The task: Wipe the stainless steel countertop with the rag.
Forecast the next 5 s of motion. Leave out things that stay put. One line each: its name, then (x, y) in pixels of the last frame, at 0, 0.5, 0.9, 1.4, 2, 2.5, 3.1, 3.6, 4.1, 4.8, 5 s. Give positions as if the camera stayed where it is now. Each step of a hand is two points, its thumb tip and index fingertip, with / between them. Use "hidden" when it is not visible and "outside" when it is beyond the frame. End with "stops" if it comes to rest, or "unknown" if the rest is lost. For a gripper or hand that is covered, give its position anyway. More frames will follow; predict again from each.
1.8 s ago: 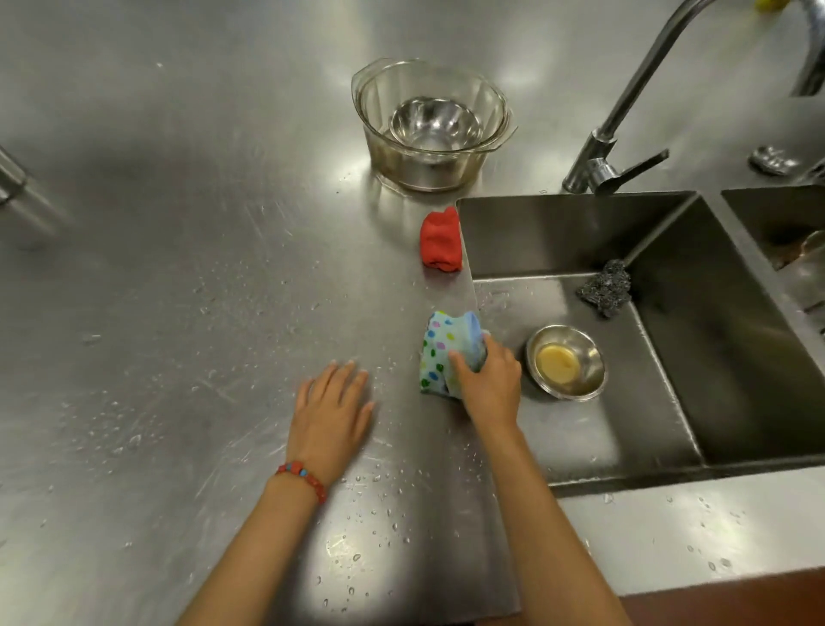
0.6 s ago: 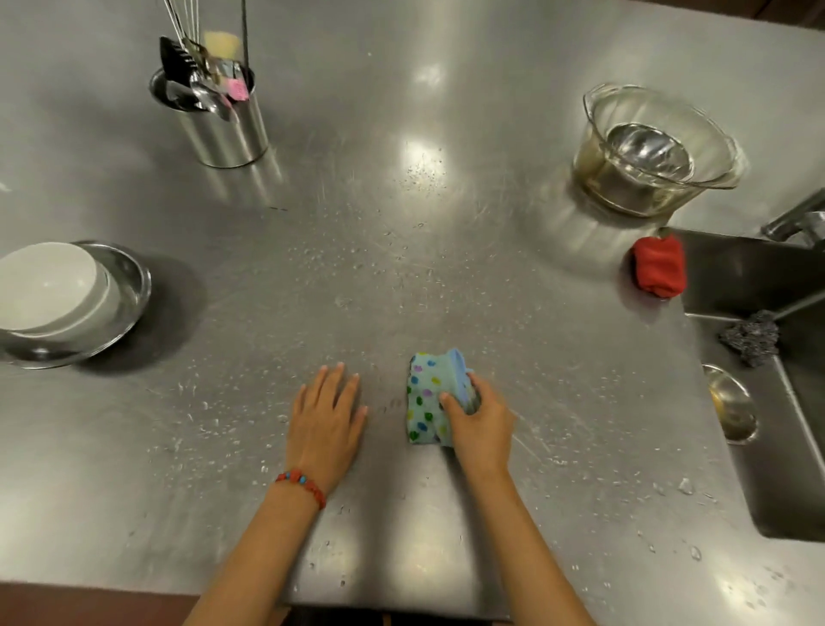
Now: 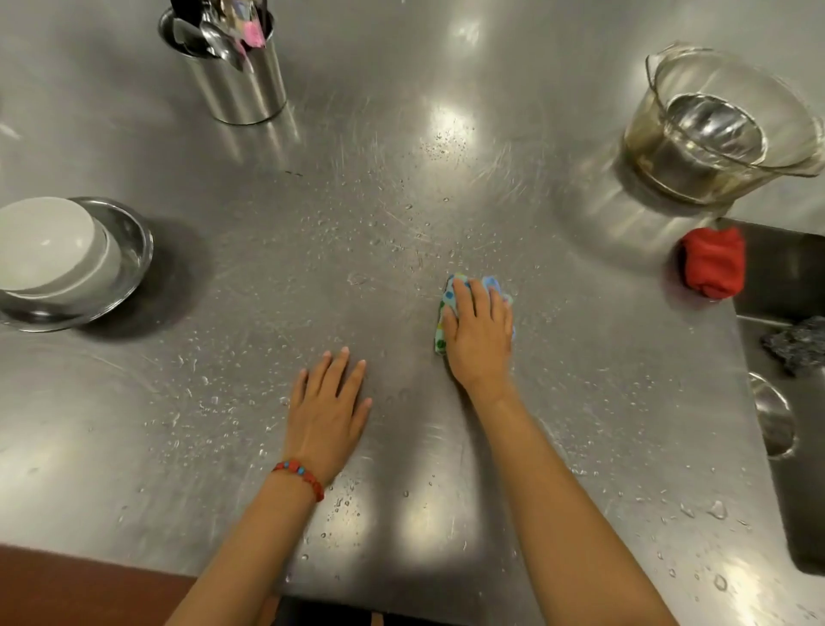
light blue polka-dot rag: (469, 310) (529, 298) (562, 270) (557, 232) (509, 214) (471, 222) (435, 203) (406, 197) (396, 177) (336, 247) (330, 228)
left hand: (366, 402)/(355, 373) (392, 400)/(386, 364) (410, 381)/(401, 353) (421, 351)/(399, 359) (418, 352)/(399, 366) (411, 349)/(396, 361) (367, 330)/(352, 340) (365, 348)/(351, 342) (324, 329)/(310, 340) (318, 329)/(312, 344) (305, 332)/(297, 344)
right hand: (452, 307)/(461, 280) (516, 294)/(523, 271) (550, 266)/(556, 245) (548, 225)/(551, 204) (499, 208)/(497, 187) (459, 216)/(453, 196) (422, 198)/(417, 177) (393, 192)/(386, 172) (383, 170)/(377, 151) (323, 252)/(309, 234) (318, 225)/(302, 210)

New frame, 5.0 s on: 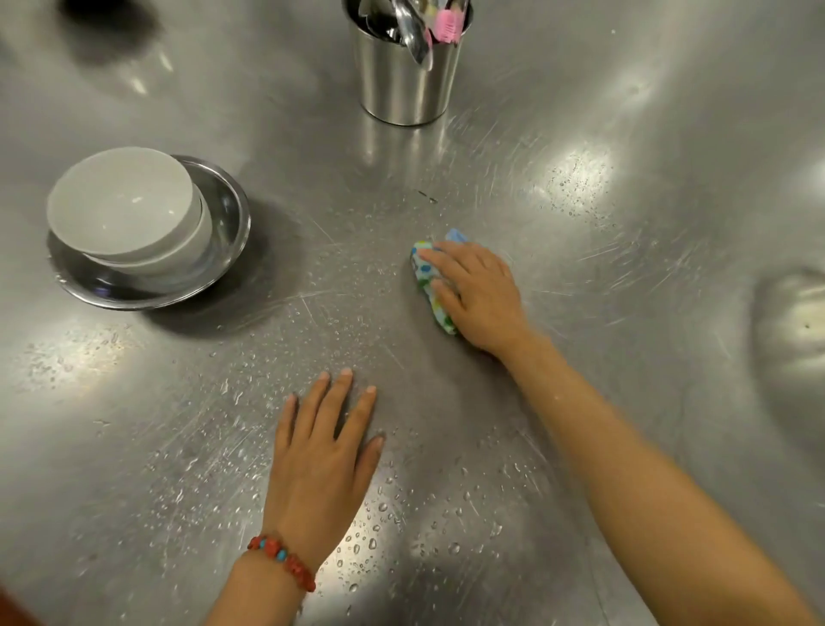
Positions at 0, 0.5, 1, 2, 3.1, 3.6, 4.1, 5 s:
light blue polka-dot rag: (450, 280) (426, 264) (406, 255) (353, 319) (258, 334) (208, 366) (144, 408) (109, 553)
left hand: (380, 417)/(361, 410) (338, 414)/(322, 406) (334, 415)/(322, 410) (293, 467)/(279, 441) (109, 461)/(119, 408) (77, 463)/(85, 412) outside/(29, 429) (57, 499)/(71, 445)
right hand: (438, 273)/(425, 247) (414, 260)/(403, 234) (391, 251)/(380, 226) (329, 322)/(324, 290) (235, 329)/(253, 295) (175, 364)/(194, 328) (109, 406)/(131, 364) (76, 548)/(122, 495)

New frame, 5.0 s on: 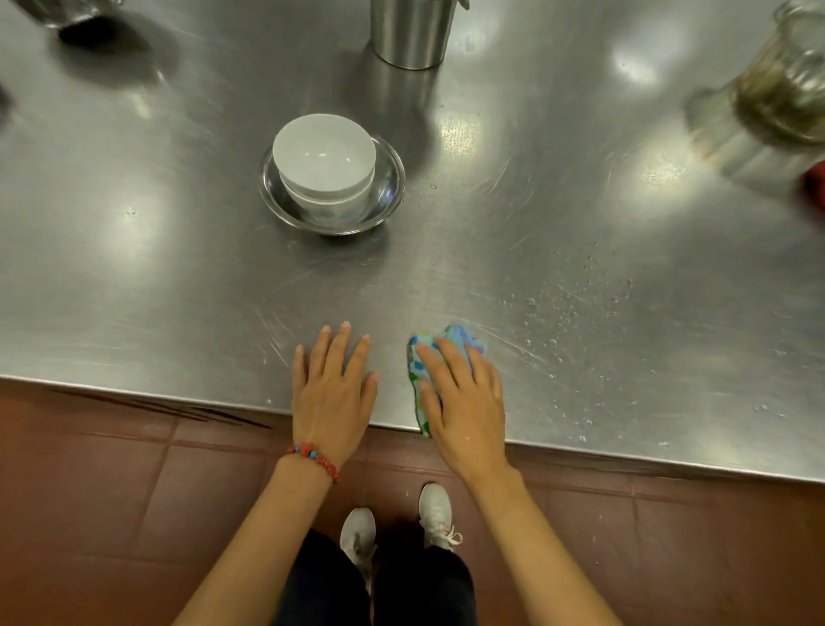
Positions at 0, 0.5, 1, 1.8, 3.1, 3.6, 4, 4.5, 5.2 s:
light blue polka-dot rag: (446, 372) (506, 325) (571, 366) (617, 346) (557, 273) (569, 268) (607, 268) (669, 321) (675, 405)
left hand: (366, 382)/(359, 343) (396, 378)/(391, 341) (440, 388)/(440, 354) (498, 359)/(492, 330) (514, 339)/(491, 318) (515, 336)/(491, 317) (552, 329)/(528, 311) (550, 346)/(539, 318) (594, 380)/(576, 357)
right hand: (428, 376)/(424, 345) (489, 322)/(491, 295) (549, 362)/(556, 333) (603, 339)/(602, 313) (545, 277)/(527, 259) (560, 272)/(544, 251) (595, 268)/(588, 246) (652, 315)/(651, 292) (661, 403)/(652, 375)

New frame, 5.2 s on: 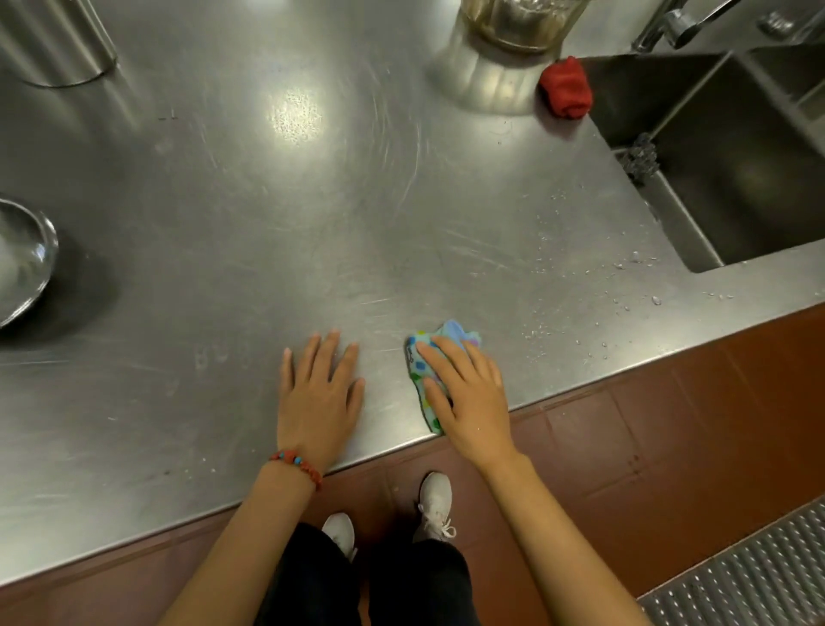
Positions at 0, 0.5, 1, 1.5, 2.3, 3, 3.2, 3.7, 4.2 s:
light blue polka-dot rag: (443, 370) (521, 350) (567, 331) (558, 295) (524, 196) (556, 185) (548, 203) (516, 163) (528, 156)
left hand: (359, 379)/(349, 356) (455, 368)/(448, 333) (483, 325)/(460, 309) (488, 313)/(461, 298) (473, 269)/(451, 256) (481, 237)/(465, 222) (484, 232)/(463, 222) (464, 198)/(441, 186) (470, 196)/(445, 182)
right hand: (427, 376)/(420, 347) (505, 352)/(496, 325) (554, 333)/(543, 310) (546, 295)/(533, 275) (510, 193)/(506, 174) (541, 186)/(538, 167) (535, 199)/(524, 186) (504, 164)/(495, 149) (515, 158)/(507, 141)

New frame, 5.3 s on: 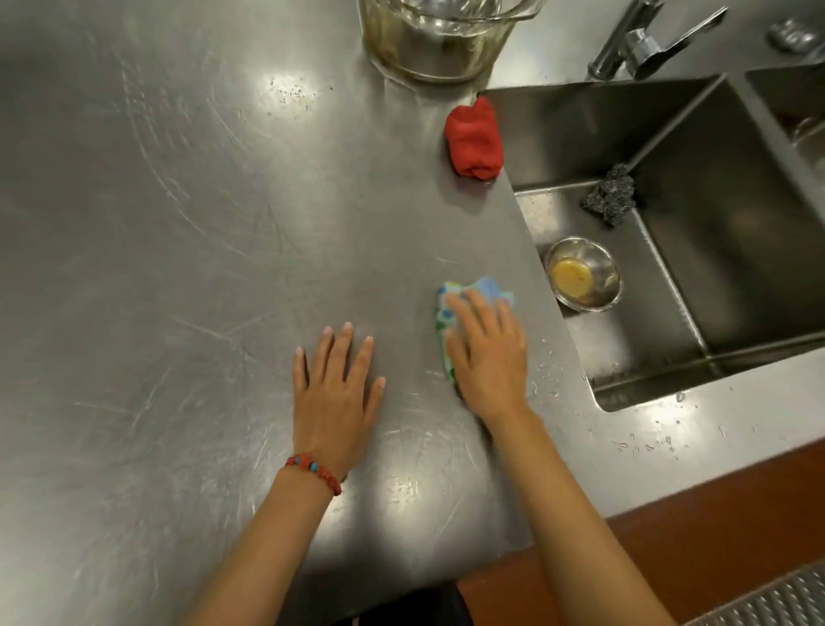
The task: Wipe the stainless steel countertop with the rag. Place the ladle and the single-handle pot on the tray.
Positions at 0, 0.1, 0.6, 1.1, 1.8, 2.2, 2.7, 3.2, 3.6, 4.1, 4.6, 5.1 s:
light blue polka-dot rag: (472, 323) (459, 349) (482, 407) (502, 464) (554, 467) (549, 402) (501, 275) (502, 279) (502, 279) hidden hidden hidden
left hand: (376, 376)/(363, 348) (378, 376)/(363, 347) (412, 400)/(402, 370) (431, 425)/(422, 390) (424, 434)/(420, 395) (424, 428)/(410, 398) (411, 414)/(396, 389) (252, 472)/(243, 452) outside outside unknown
right hand: (452, 327)/(453, 296) (439, 357)/(435, 325) (467, 415)/(463, 379) (486, 472)/(485, 433) (560, 465)/(599, 473) (556, 394)/(557, 402) (505, 267)/(529, 278) (333, 408)/(335, 355) outside outside unknown

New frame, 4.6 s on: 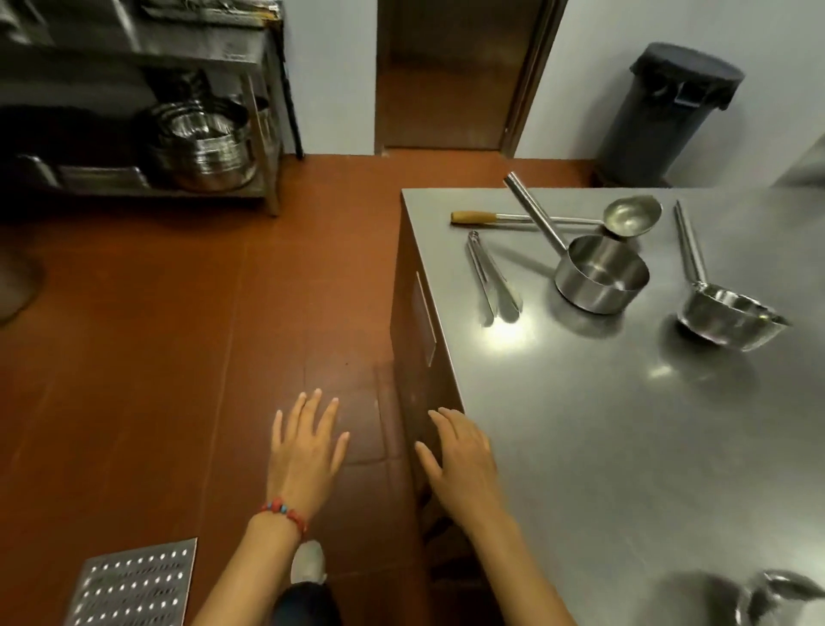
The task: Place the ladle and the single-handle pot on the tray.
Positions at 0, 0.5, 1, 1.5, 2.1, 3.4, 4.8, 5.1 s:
steel ladle with wooden handle: (561, 219) (561, 219) (561, 219) (561, 219) (561, 219) (561, 219) (539, 204) (513, 181)
single-handle steel pot: (598, 274) (598, 274) (598, 274) (598, 274) (598, 274) (593, 261) (590, 238) (584, 193)
left hand: (351, 424)/(335, 424) (312, 257)/(308, 236) (386, 164)/(386, 167) (461, 179)/(468, 179) (474, 183)/(490, 179) (478, 190)/(491, 187) (495, 182)/(487, 190) (475, 166)/(467, 173)
right hand: (417, 438)/(429, 403) (358, 248)/(374, 235) (417, 183)/(431, 179) (485, 193)/(500, 202) (529, 187)/(519, 206) (533, 195)/(528, 200) (510, 215)/(495, 217) (505, 184)/(490, 187)

